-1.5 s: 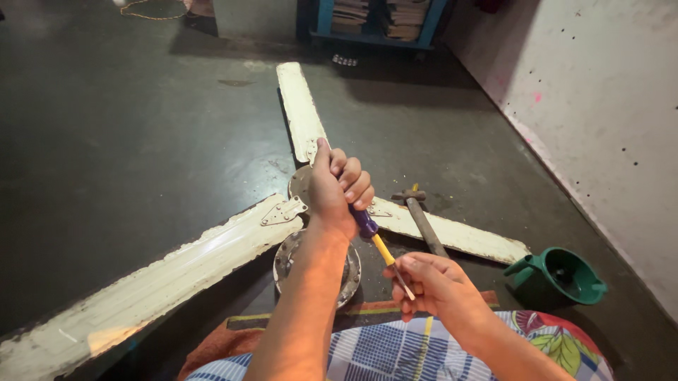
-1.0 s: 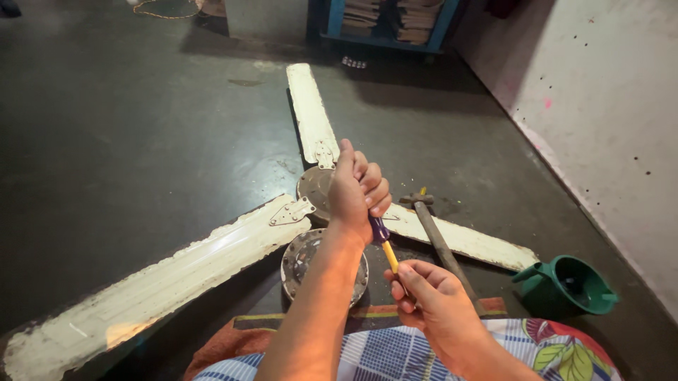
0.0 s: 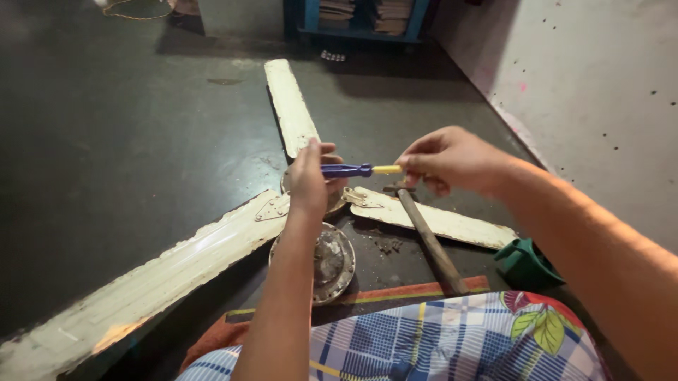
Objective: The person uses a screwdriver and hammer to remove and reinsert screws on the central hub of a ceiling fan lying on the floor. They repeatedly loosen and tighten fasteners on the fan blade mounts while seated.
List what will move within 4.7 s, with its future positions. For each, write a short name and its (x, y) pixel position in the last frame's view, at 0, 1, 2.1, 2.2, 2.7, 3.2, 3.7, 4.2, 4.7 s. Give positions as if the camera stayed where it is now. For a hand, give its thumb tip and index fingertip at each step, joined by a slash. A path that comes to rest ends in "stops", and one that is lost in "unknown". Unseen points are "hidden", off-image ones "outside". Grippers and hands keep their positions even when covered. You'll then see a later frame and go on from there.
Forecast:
screwdriver with blue handle and yellow shaft: (371, 170) (382, 248) (374, 242) (373, 237) (371, 238) (406, 222) (398, 234) (384, 255) (385, 256)
left hand: (312, 141)/(334, 152) (270, 214)/(267, 221) (254, 221)/(246, 232) (257, 224)/(248, 234) (266, 237)/(250, 250) (267, 229)/(254, 242) (271, 228)/(259, 242) (275, 229)/(266, 247) (280, 230)/(266, 245)
right hand: (404, 160)/(400, 170) (374, 249)/(378, 245) (373, 249)/(372, 241) (373, 247)/(371, 241) (374, 249)/(374, 237) (407, 224)/(402, 230) (404, 233)/(392, 243) (380, 262)/(382, 267) (386, 266)/(386, 261)

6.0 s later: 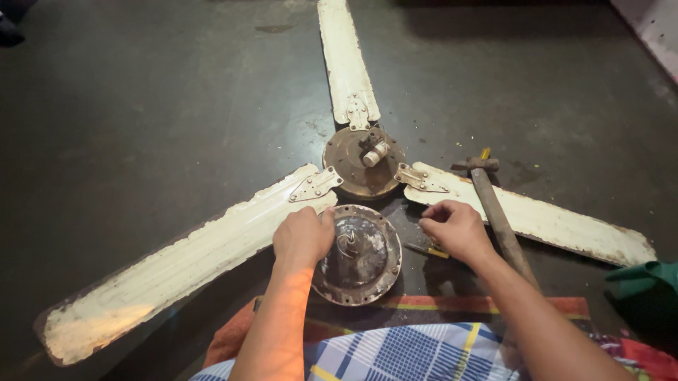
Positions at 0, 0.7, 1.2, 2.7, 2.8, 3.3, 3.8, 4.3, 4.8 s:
round metal fan motor cover with wires: (355, 255) (353, 254) (356, 249) (387, 252) (385, 250) stops
left hand: (331, 209)/(314, 225) (315, 225)/(300, 239) (310, 215)/(301, 233) (349, 209)/(345, 211) (348, 207)/(344, 210) (349, 206)/(345, 211) (330, 195)/(326, 202) (298, 170)/(303, 170) (302, 168)/(309, 171)
right hand: (426, 224)/(427, 220) (424, 251)/(421, 255) (406, 252)/(406, 256) (436, 271)/(435, 257) (440, 267)/(439, 255) (439, 272)/(433, 262) (434, 247)/(433, 235) (360, 203)/(357, 197) (354, 197)/(360, 191)

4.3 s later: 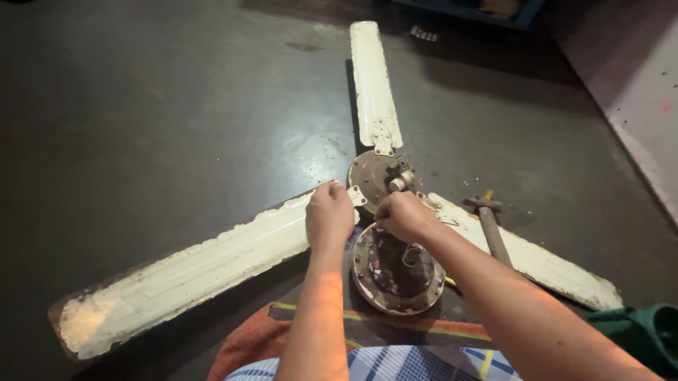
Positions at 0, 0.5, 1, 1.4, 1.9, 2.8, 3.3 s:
screwdriver with blue handle and yellow shaft: (456, 284) (456, 284) (457, 284) (466, 275) (422, 218) (387, 210) (384, 211)
left hand: (338, 184)/(337, 185) (342, 183)/(343, 187) (375, 226)/(379, 220) (374, 229)/(371, 226) (360, 239)/(352, 234) (358, 247)/(351, 238) (359, 248)/(352, 238)
right hand: (382, 225)/(379, 218) (376, 218)/(380, 213) (475, 298)/(471, 285) (476, 290)/(482, 281) (431, 225)/(438, 209) (395, 215)/(396, 201) (395, 214)/(392, 202)

